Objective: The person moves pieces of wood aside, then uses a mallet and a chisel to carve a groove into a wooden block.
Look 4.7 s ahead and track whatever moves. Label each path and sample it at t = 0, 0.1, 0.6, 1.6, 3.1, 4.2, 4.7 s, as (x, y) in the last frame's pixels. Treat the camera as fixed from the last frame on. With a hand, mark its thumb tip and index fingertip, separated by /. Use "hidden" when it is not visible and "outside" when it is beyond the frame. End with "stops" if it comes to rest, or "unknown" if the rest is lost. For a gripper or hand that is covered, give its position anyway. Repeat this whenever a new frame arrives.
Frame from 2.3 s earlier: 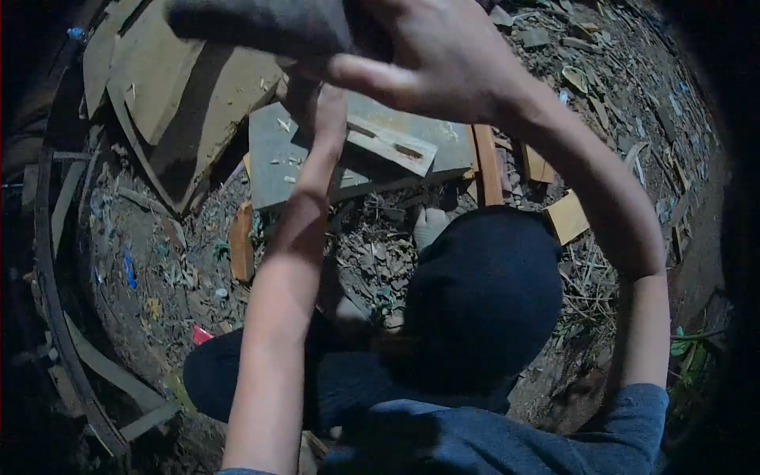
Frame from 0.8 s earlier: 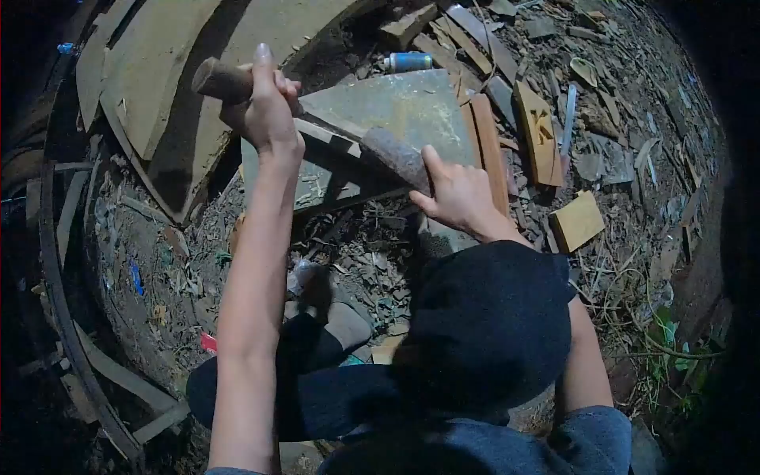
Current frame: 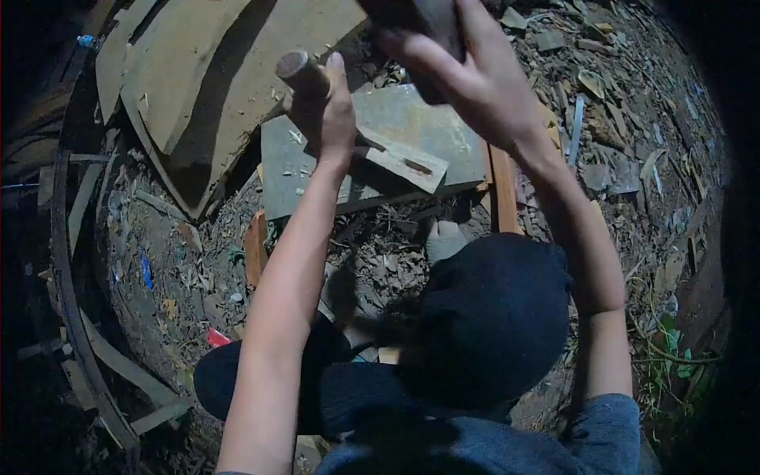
dark wooden mallet: (418, 30) (346, 3) (254, 83) (424, 168) (423, 168) (352, 72) (430, 137)
wood-handled chisel: (321, 101) (323, 102) (303, 104) (264, 110) (331, 85) (345, 112) (306, 136)
left hand: (336, 59)/(335, 83) (342, 67)/(337, 87) (353, 94)/(327, 93) (237, 69)/(246, 93) (349, 44)/(350, 63) (371, 79)/(359, 73) (308, 105)/(303, 118)
right hand: (378, 31)/outside (304, 43)/outside (311, 120)/(308, 46) (436, 201)/(447, 158) (437, 202)/(448, 159) (405, 118)/(412, 50) (440, 171)/(460, 136)

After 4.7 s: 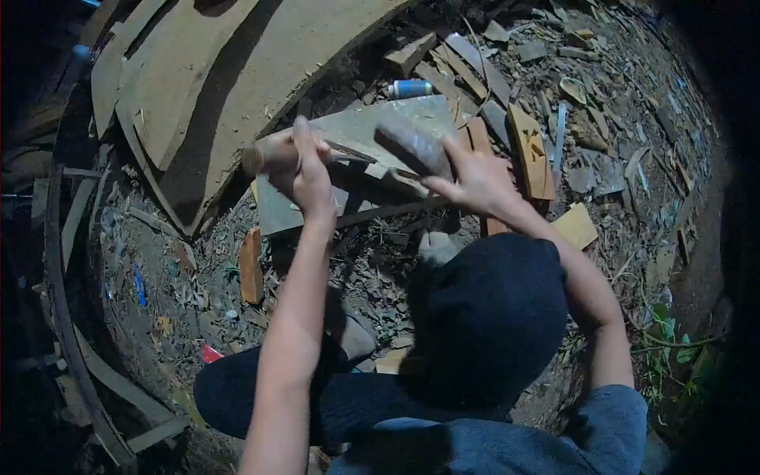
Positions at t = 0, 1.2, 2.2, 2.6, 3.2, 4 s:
dark wooden mallet: (419, 150) (422, 169) (245, 78) (312, 115) (416, 175) (419, 176)
wood-handled chisel: (303, 151) (302, 106) hidden hidden (305, 155) (284, 117)
left hand: (304, 121)/(300, 134) (307, 67)/(314, 94) (344, 116)/(317, 109) (339, 114)/(318, 112) (294, 117)/(297, 134) (241, 74)/(253, 88)
right hand: (429, 182)/(447, 148) (425, 195)/(446, 164) (305, 150)/(311, 72) (355, 149)/(356, 86) (432, 207)/(442, 168) (432, 209)/(444, 169)

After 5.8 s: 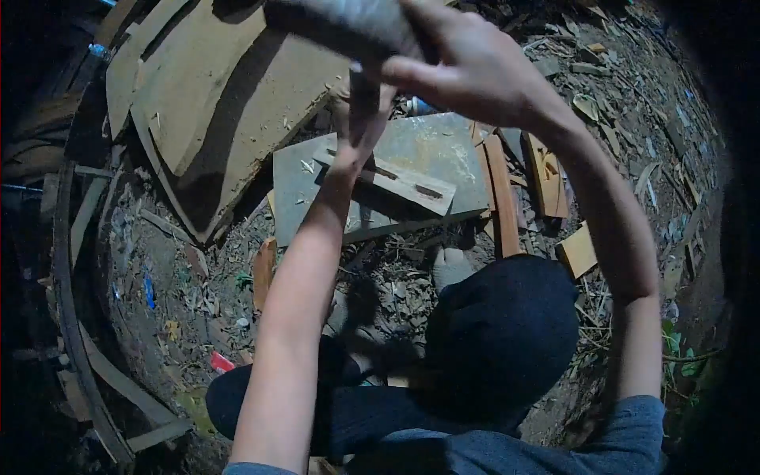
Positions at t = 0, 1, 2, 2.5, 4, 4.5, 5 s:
dark wooden mallet: (362, 26) (446, 200) (464, 127) (412, 28) (446, 195) (373, 38) (441, 134)
wood-handled chisel: (362, 101) (309, 112) (365, 103) (373, 105) (350, 101) (361, 96) (324, 114)
left hand: (390, 77)/(384, 84) (307, 56)/(298, 79) (396, 80)/(386, 95) (397, 89)/(391, 94) (377, 72)/(366, 85) (393, 86)/(381, 88) (338, 76)/(329, 92)
right hand: (389, 75)/(397, 27) (453, 232)/(469, 193) (461, 157)/(471, 133) (405, 80)/(421, 30) (452, 224)/(469, 189) (399, 67)/(413, 30) (442, 166)/(458, 139)

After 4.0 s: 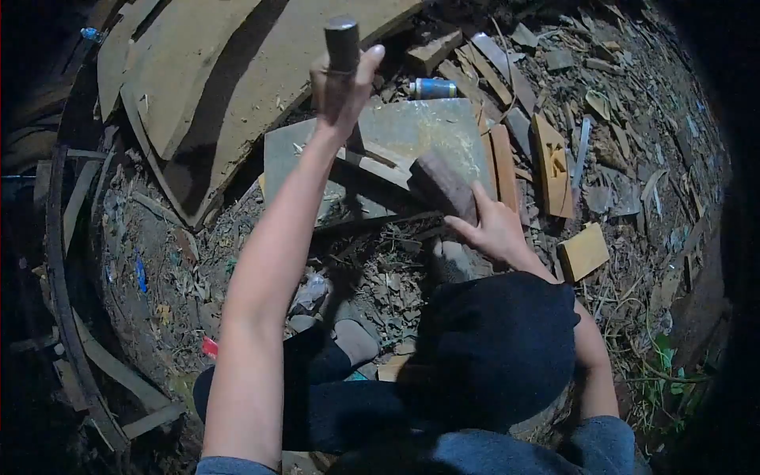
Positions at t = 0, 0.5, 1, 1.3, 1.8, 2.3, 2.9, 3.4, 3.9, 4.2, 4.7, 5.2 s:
dark wooden mallet: (449, 189) (377, 12) (449, 125) (448, 187) (446, 187) (446, 187) (447, 186) (445, 187) (458, 95) (364, 18) (450, 122) (437, 189)
wood-handled chisel: (347, 83) (360, 78) (317, 97) (268, 117) (272, 128) (262, 124) (329, 81) (352, 87) (348, 80) (351, 77) (303, 100) (289, 108)
left hand: (379, 51)/(366, 66) (397, 68)/(383, 70) (334, 54)/(323, 72) (215, 76)/(239, 93) (233, 99)/(231, 108) (209, 79)/(230, 104) (325, 17)/(333, 51) (388, 47)/(377, 69) (377, 48)/(365, 67) (382, 58)/(371, 74) (310, 50)/(306, 75) (216, 90)/(251, 77)
right hand: (453, 221)/(474, 183) (407, 47)/(425, 6) (449, 162)/(467, 131) (450, 219)/(472, 180) (453, 219)/(473, 183) (453, 220)/(472, 183) (453, 219)/(474, 185) (452, 219)/(473, 182) (457, 140)/(466, 99) (365, 50)/outside (449, 154)/(468, 125) (451, 222)/(464, 183)

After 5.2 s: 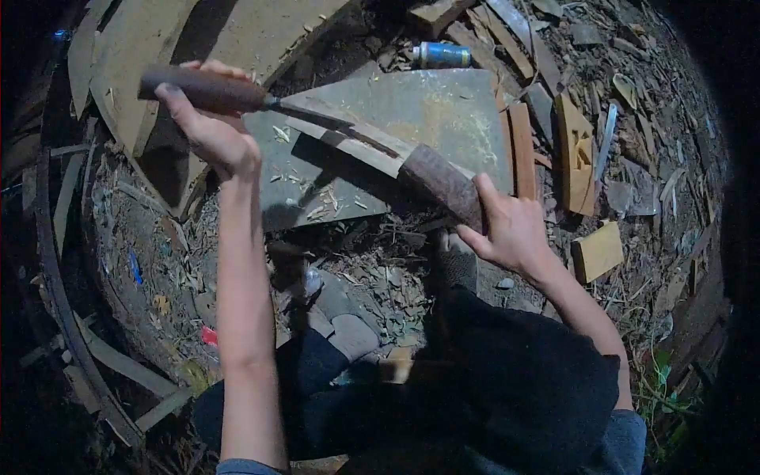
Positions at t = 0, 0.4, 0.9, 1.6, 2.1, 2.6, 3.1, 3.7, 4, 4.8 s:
dark wooden mallet: (449, 188) (450, 185) (447, 186) (448, 185) (484, 106) (86, 23) (419, 69) (436, 183) (436, 184) (469, 103)
wood-handled chisel: (252, 99) (261, 93) (255, 117) (257, 105) (306, 90) (310, 88) (258, 137) (225, 143) (246, 126) (296, 103)
left hand: (149, 96)/(199, 64) (178, 24)/(189, 44) (185, 55)/(208, 89) (222, 32)/(208, 51) (322, 18)/(267, 40) (314, 53)/(297, 43) (268, 84)/(263, 103) (133, 133)/(165, 146) (177, 73)/(209, 106) (311, 36)/(308, 64)
right hand: (464, 229)/(482, 182) (462, 227)/(482, 183) (462, 227)/(483, 181) (462, 226)/(484, 183) (480, 171)/(497, 103) (220, 145)/outside (435, 159)/(465, 89) (448, 224)/(469, 175) (448, 225)/(469, 174) (468, 162)/(484, 106)

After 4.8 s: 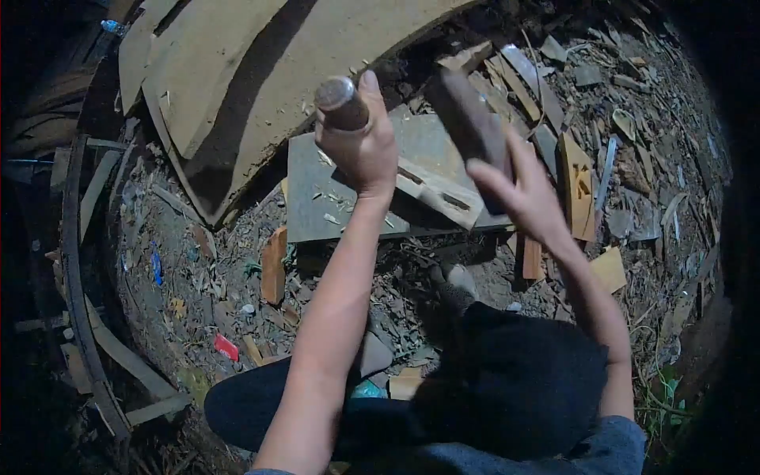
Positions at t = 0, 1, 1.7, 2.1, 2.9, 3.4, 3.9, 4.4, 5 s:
dark wooden mallet: (475, 133) (432, 110) (465, 201) (465, 201) (367, 88) (385, 109) (466, 203) (465, 204) (475, 192)
wood-handled chisel: (354, 125) (326, 154) (333, 133) (359, 116) (374, 139) (370, 152) (348, 191) (344, 131) (368, 120)
left hand: (369, 79)/(365, 99) (332, 115)/(323, 132) (299, 75)/(304, 99) (360, 59)/(358, 79) (391, 98)/(378, 97) (389, 104)/(365, 100) (306, 160)/(309, 169) (327, 74)/(326, 99) (388, 72)/(383, 90)
right hand: (473, 173)/(488, 137) (439, 170)/(462, 114) (469, 233)/(491, 200) (469, 234)/(490, 200) (415, 129)/(425, 52) (420, 157)/(441, 75) (470, 236)/(492, 200) (471, 237)/(492, 201) (477, 218)/(497, 192)

